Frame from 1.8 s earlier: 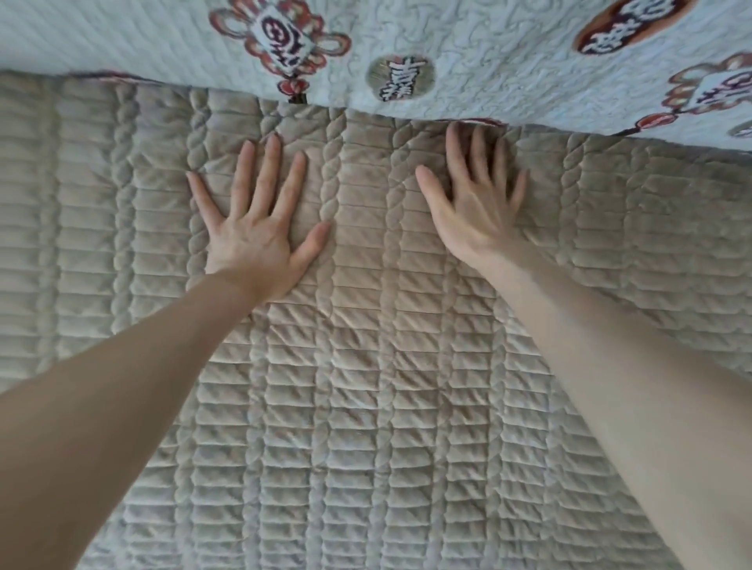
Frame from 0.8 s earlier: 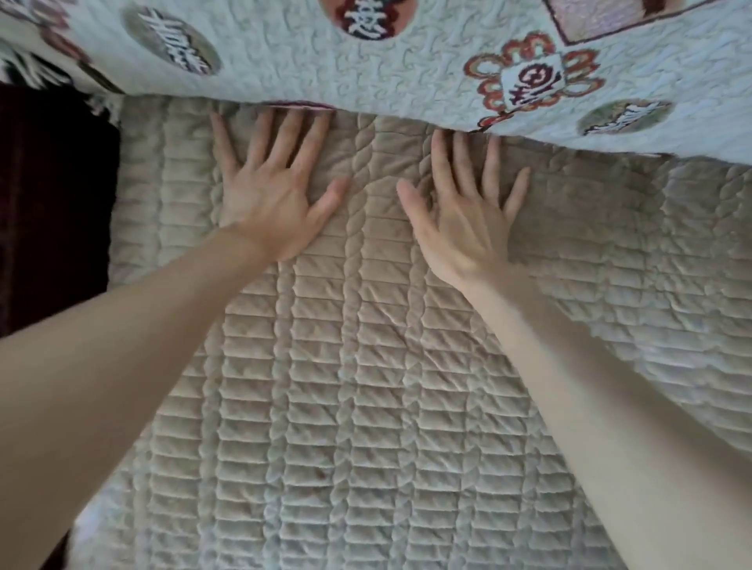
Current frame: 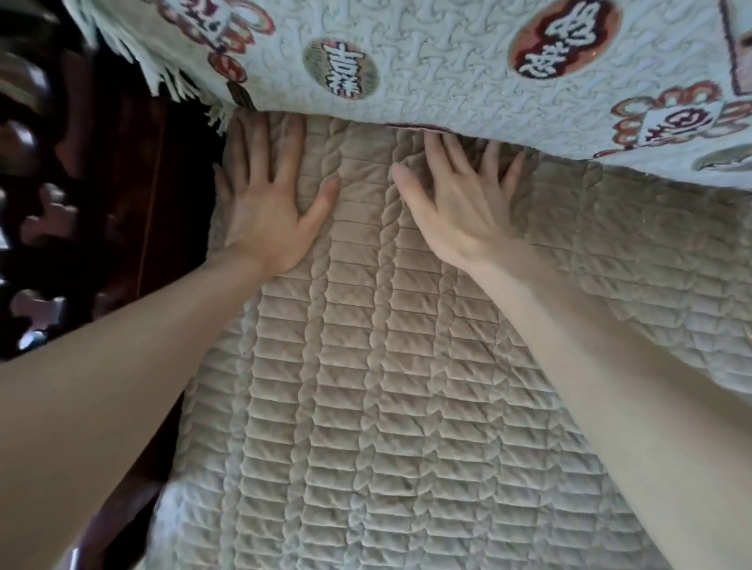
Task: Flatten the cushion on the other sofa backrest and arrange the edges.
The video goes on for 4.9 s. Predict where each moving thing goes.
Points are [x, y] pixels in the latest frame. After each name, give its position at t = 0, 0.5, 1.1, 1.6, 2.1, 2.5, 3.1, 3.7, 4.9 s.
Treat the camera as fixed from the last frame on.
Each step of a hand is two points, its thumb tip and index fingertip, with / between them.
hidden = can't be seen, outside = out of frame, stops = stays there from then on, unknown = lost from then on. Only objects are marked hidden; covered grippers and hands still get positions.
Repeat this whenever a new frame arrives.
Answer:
long beige quilted seat cover: [646, 364] [595, 380] [607, 431] [655, 468] [663, 507] [560, 513] [462, 547] [532, 556] outside
left hand: [333, 178]/[289, 111] [304, 213]/[264, 153] [290, 360]/[235, 305] [278, 442]/[230, 401] [289, 537]/[234, 499] [255, 561]/[188, 533] outside/[158, 537] outside/[201, 536] [554, 418]/[541, 351]
right hand: [402, 164]/[431, 123] [324, 192]/[354, 131] [312, 290]/[332, 229] [377, 441]/[399, 387] [364, 518]/[382, 455] [308, 529]/[327, 474] [246, 539]/[262, 485] [332, 526]/[349, 470] [616, 394]/[646, 342]

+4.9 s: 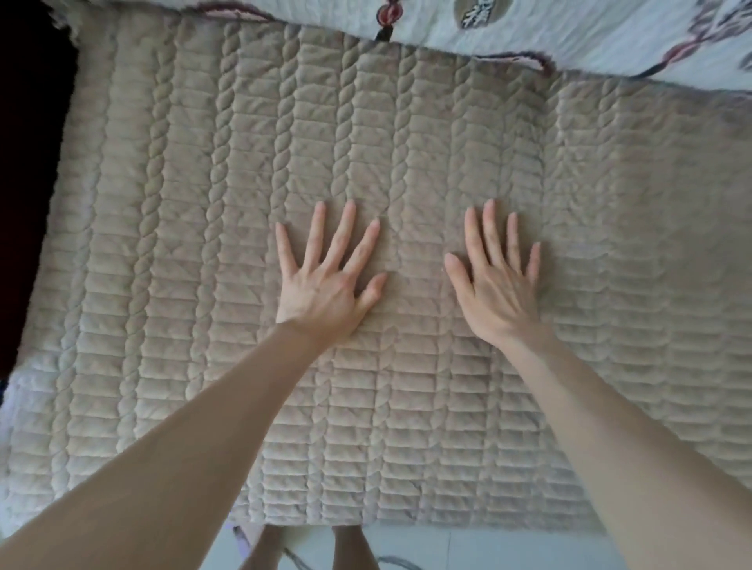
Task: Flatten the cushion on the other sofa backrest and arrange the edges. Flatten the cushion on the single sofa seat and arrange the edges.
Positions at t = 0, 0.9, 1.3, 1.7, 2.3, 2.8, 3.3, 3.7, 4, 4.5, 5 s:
long beige quilted seat cover: [564, 282] [521, 241] [514, 243] [506, 266] [516, 267] [525, 269] [508, 275] [512, 304] stops
left hand: [383, 271]/[372, 215] [350, 70]/[332, 40] [289, 57]/[264, 26] [373, 107]/[363, 60] [576, 129]/[560, 90] [667, 128]/[662, 80] [655, 250]/[634, 204] [630, 305]/[592, 260] outside/[668, 258] unknown
right hand: [448, 254]/[471, 207] [404, 85]/[419, 43] [361, 83]/[379, 49] [444, 109]/[454, 75] [665, 117]/[670, 88] [705, 128]/[712, 96] [699, 224]/[711, 194] [685, 277]/[676, 252] outside unknown

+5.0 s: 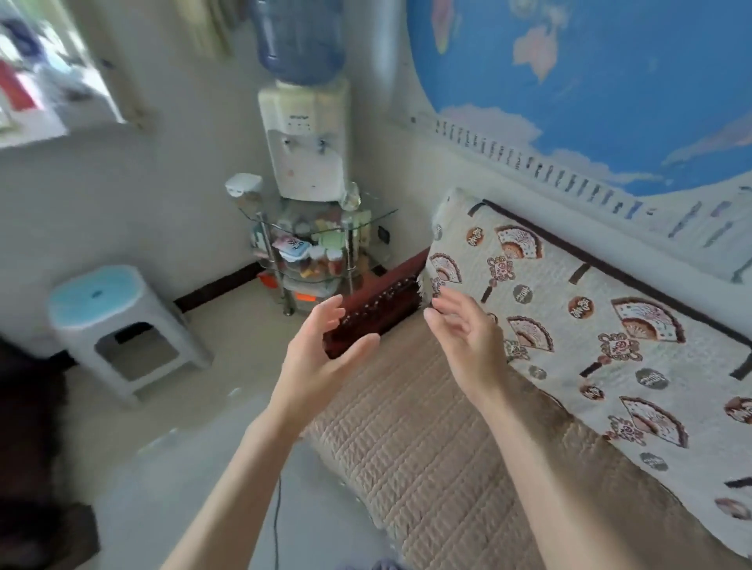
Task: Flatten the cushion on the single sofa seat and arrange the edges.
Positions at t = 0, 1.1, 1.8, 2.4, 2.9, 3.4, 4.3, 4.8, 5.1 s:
left hand: [377, 338]/[348, 293] outside outside outside outside outside outside outside outside
right hand: [428, 311]/[436, 288] outside outside outside outside outside outside outside outside

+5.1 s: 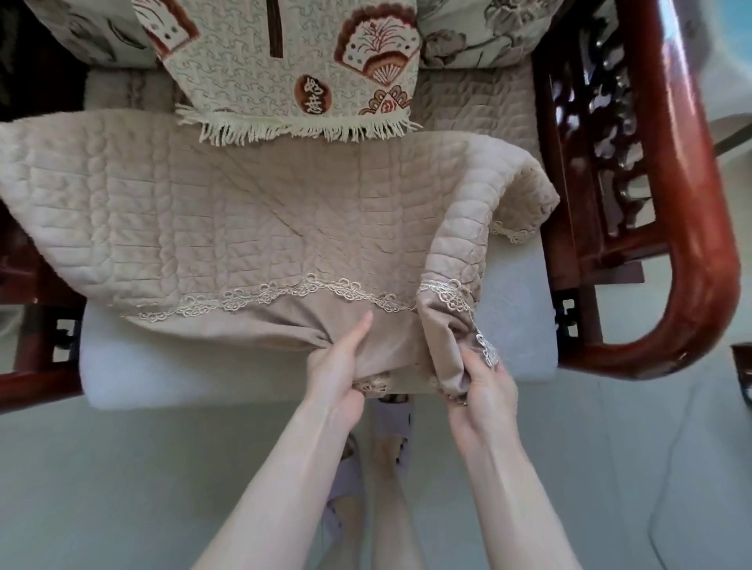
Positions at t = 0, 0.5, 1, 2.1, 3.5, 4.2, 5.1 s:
small beige quilted seat cover with lace trim: [300, 212] [316, 222] [321, 236] [335, 262] [264, 278] [252, 273] [287, 231]
left hand: [380, 312]/[371, 322] [368, 333]/[381, 350] [387, 381]/[396, 385] [384, 402]/[377, 404] [107, 415]/[145, 393] [53, 463]/[9, 496] [255, 244]/[228, 221]
right hand: [449, 339]/[453, 330] [562, 362]/[533, 367] [468, 373]/[460, 375] [414, 411]/[419, 413] [209, 437]/[224, 431] [188, 446]/[203, 444] [292, 231]/[323, 196]

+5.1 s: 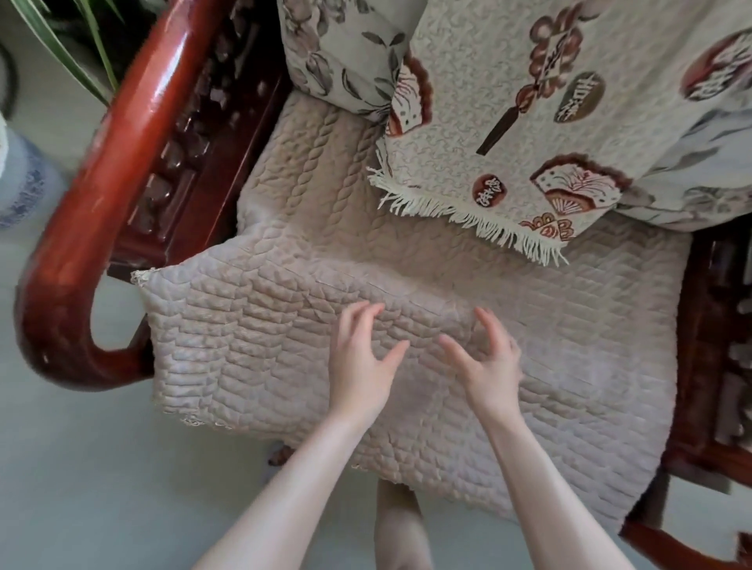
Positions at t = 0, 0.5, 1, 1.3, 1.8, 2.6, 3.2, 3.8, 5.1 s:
small beige quilted seat cover with lace trim: [429, 323] [446, 310] [450, 299] [461, 311] [460, 306] [417, 296] [409, 280] [401, 264] [422, 277]
left hand: [406, 334]/[385, 300] [429, 291]/[417, 292] [428, 272]/[409, 272] [462, 291]/[451, 291] [443, 275]/[412, 268] [303, 268]/[246, 262] [260, 239]/[259, 258] [258, 244]/[240, 242] [305, 192]/[261, 194]
right hand: [439, 332]/[472, 302] [469, 304]/[472, 305] [479, 293]/[490, 285] [543, 330]/[544, 335] [492, 307]/[493, 289] [309, 210]/[301, 174] [287, 158]/[278, 143] [289, 142]/[282, 122] [280, 167]/[280, 150]

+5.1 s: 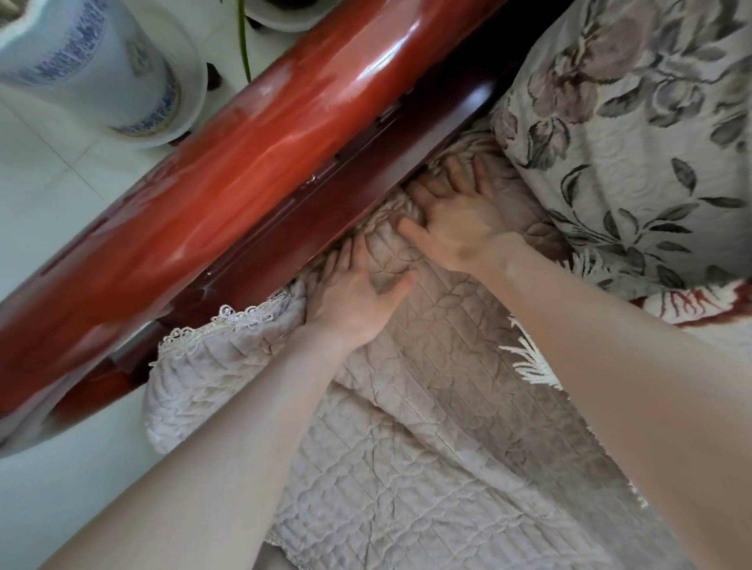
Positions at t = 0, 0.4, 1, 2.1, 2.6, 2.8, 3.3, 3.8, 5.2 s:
small beige quilted seat cover with lace trim: [499, 470] [507, 474] [518, 492] [464, 508] [472, 498] [470, 504] [450, 503] [450, 499] [480, 505]
left hand: [413, 267]/[355, 224] [438, 307]/[377, 222] [410, 311]/[344, 244] [253, 393]/[205, 379] [207, 404]/[189, 395] [209, 424]/[189, 384] [262, 364]/[238, 330] [212, 367]/[222, 357] [299, 351]/[273, 311]
right hand: [397, 211]/[406, 174] [426, 212]/[450, 146] [395, 236]/[420, 163] [263, 379]/[270, 299] [286, 359]/[287, 283] [301, 334]/[307, 264] [257, 360]/[270, 293] [301, 305]/[314, 276] [340, 301]/[340, 241]

